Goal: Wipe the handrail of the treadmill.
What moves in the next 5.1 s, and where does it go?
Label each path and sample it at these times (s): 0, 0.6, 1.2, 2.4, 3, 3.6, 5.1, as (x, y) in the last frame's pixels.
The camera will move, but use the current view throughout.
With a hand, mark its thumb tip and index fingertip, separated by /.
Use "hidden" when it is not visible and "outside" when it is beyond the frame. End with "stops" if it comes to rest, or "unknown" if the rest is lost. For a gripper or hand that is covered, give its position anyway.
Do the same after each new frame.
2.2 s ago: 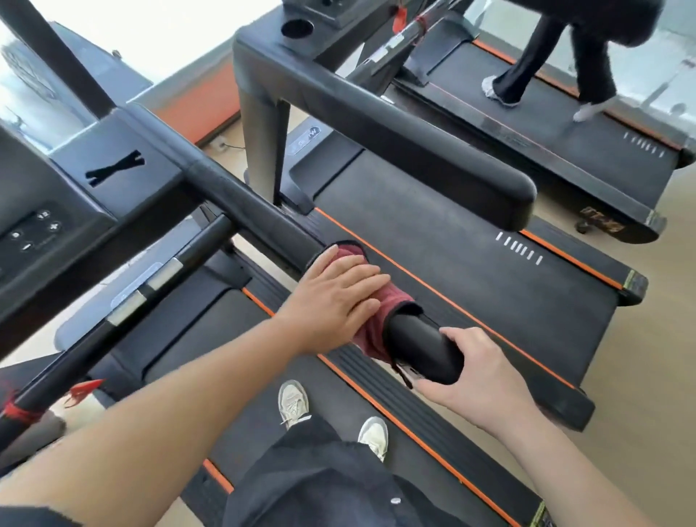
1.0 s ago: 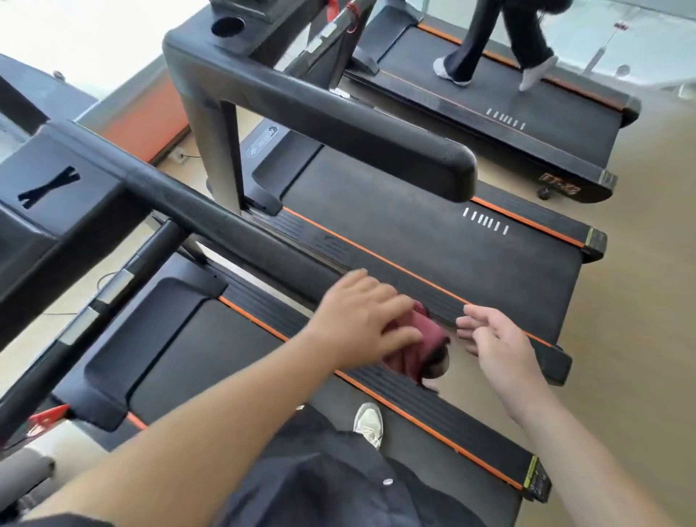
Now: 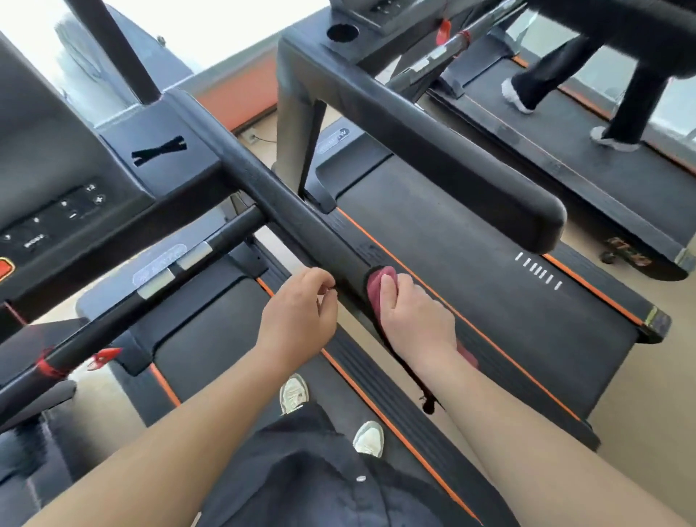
maroon and gray cleaning cloth: (400, 310) (317, 239) (227, 151) (416, 345) (320, 332) (207, 229) (238, 214)
left hand: (330, 294)/(332, 288) (267, 251)/(275, 233) (195, 200)/(204, 201) (380, 352)/(392, 343) (283, 280)/(321, 274) (247, 230)/(220, 202) (254, 224)/(248, 218)
right hand: (386, 278)/(396, 290) (285, 232)/(318, 205) (206, 138)/(236, 128) (413, 321)/(402, 288) (301, 240)/(273, 311) (241, 163)/(243, 174) (260, 188)/(262, 175)

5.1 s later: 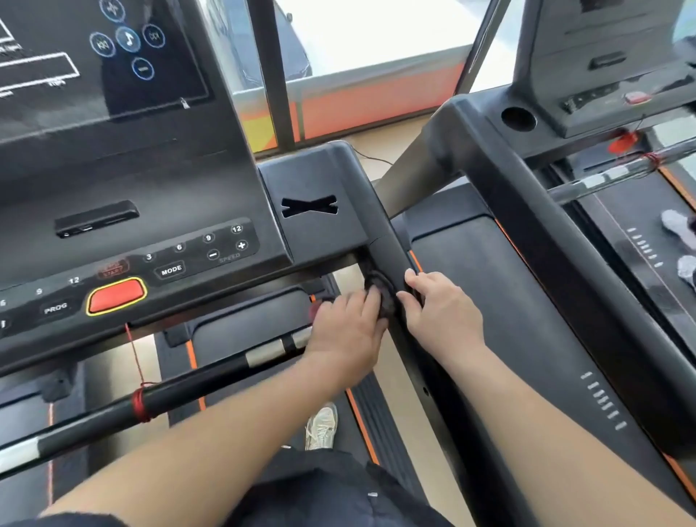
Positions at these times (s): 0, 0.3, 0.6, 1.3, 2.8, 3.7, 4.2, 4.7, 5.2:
maroon and gray cleaning cloth: (364, 299) (367, 307) (331, 310) (310, 153) (472, 420) outside outside outside outside
left hand: (380, 321)/(370, 303) (384, 299)/(366, 302) (330, 320)/(322, 329) (354, 178)/(333, 152) (528, 469)/(514, 447) outside outside outside outside
right hand: (403, 291)/(406, 272) (405, 292)/(407, 271) (404, 291)/(407, 274) (379, 228)/(392, 207) (579, 466)/(553, 487) outside outside outside outside

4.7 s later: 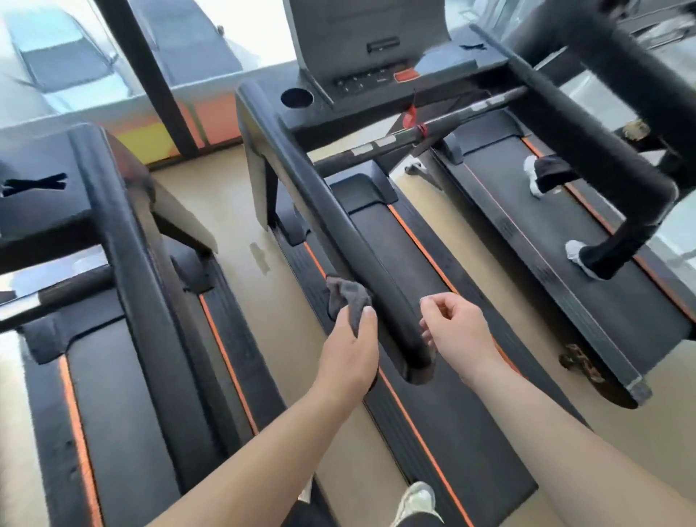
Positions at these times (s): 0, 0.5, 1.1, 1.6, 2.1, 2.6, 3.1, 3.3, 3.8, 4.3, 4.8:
maroon and gray cleaning cloth: (350, 304) (400, 307) (361, 249) (374, 272) (378, 291) (377, 295) (398, 315) (374, 297) (387, 305) (399, 321) (395, 320)
left hand: (364, 308)/(371, 312) (445, 315)/(397, 302) (387, 260)/(348, 250) (380, 262)/(347, 265) (362, 283)/(345, 292) (366, 286)/(351, 294) (398, 307)/(372, 316) (364, 277)/(357, 293) (384, 292)/(361, 306) (410, 312)/(380, 318) (391, 306)/(371, 314)
right hand: (427, 301)/(419, 313) (456, 274)/(454, 285) (392, 227)/(388, 234) (378, 229)/(371, 233) (385, 268)/(341, 263) (386, 273)/(349, 263) (385, 273)/(347, 263) (385, 271)/(349, 262) (386, 272)/(346, 262) stops

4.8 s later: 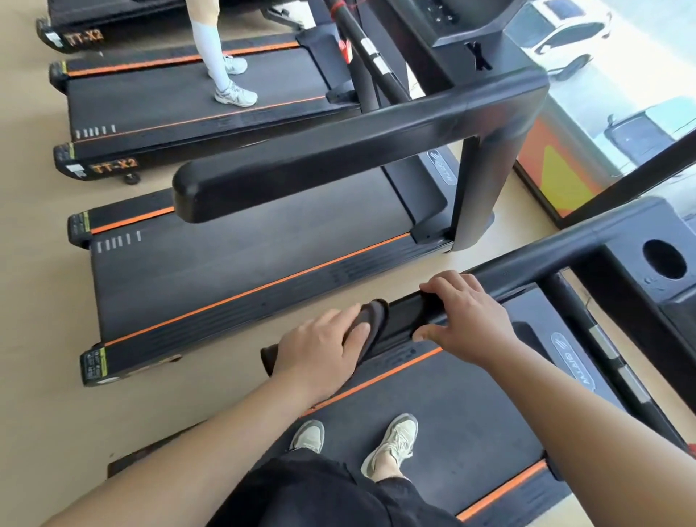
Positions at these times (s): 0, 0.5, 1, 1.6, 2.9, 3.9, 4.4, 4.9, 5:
maroon and gray cleaning cloth: (348, 335) (374, 328) (393, 326) (458, 296) (593, 238) (588, 236) (603, 232) (575, 237) (577, 239)
left hand: (362, 324)/(359, 312) (394, 350)/(392, 302) (406, 348)/(413, 302) (454, 331)/(475, 290) (598, 250)/(612, 222) (597, 240)/(591, 211) (608, 237)/(616, 215) (584, 247)/(585, 219) (587, 236)/(581, 219)
right hand: (409, 332)/(421, 284) (414, 328)/(421, 285) (460, 308)/(462, 271) (580, 312)/(593, 320) (620, 267)/(644, 267) (619, 265)/(641, 264) (618, 265)/(645, 264) (619, 266)/(646, 259) (627, 263)/(650, 260)

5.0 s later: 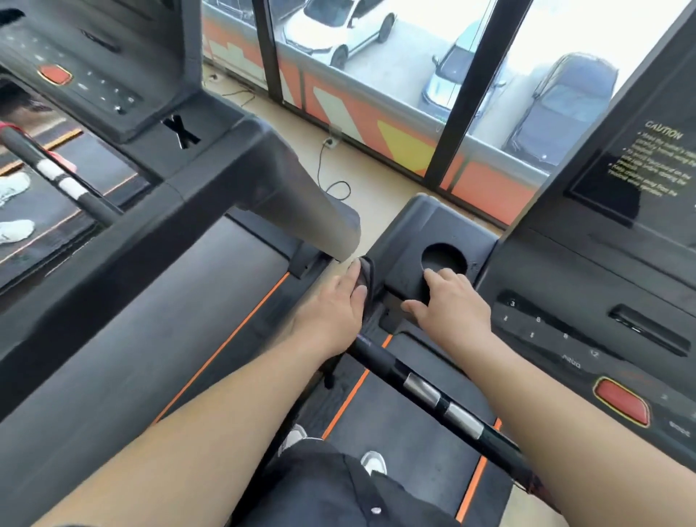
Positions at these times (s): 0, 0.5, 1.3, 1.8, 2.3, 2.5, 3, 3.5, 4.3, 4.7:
maroon and gray cleaning cloth: (357, 288) (260, 408) (200, 506) (328, 331) (390, 251) (404, 249) (436, 220) (436, 220) (433, 226) (433, 226)
left hand: (359, 286)/(354, 261) (257, 402)/(255, 378) (235, 516)/(199, 459) (343, 341)/(327, 304) (398, 259)/(392, 239) (433, 264)/(432, 241) (491, 237)/(493, 212) (486, 235)/(493, 216) (471, 269)/(486, 249) (452, 244)/(458, 226)
right hand: (405, 296)/(427, 276) (344, 345)/(338, 308) (332, 365)/(320, 342) (430, 316)/(418, 298) (468, 288)/(472, 265) (475, 293)/(502, 256) (490, 294)/(503, 263) stops

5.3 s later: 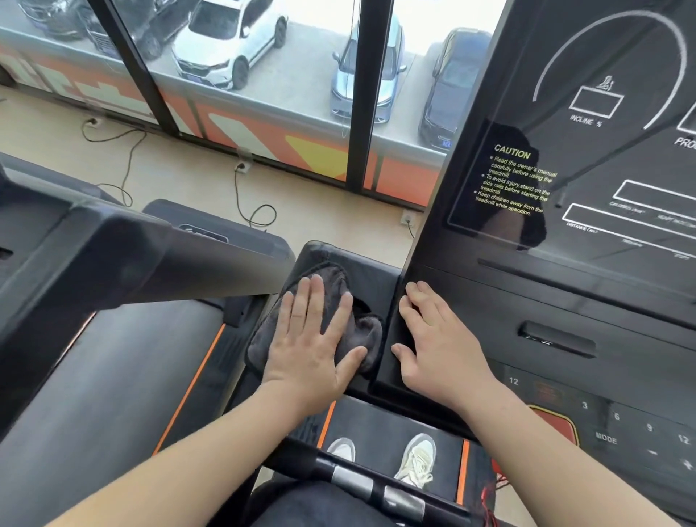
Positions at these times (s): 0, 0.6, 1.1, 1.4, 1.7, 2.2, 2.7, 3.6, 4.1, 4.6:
maroon and gray cleaning cloth: (315, 324) (329, 338) (329, 338) (340, 290) (322, 297) (328, 304) (288, 399) (334, 447) (349, 461) (324, 460)
left hand: (357, 346)/(337, 298) (374, 348)/(366, 329) (361, 359)/(351, 321) (358, 297)/(342, 251) (364, 320)/(350, 273) (350, 319)/(349, 277) (281, 402)/(292, 379) (339, 456)/(318, 455) (341, 467)/(328, 460) (310, 471)/(311, 441)
right hand: (396, 346)/(405, 299) (401, 348)/(406, 304) (398, 348)/(407, 305) (383, 345)/(394, 294) (384, 342)/(392, 290) (395, 375)/(401, 335) (405, 459)/(402, 435) outside/(458, 514) outside/(457, 511) outside/(432, 509)

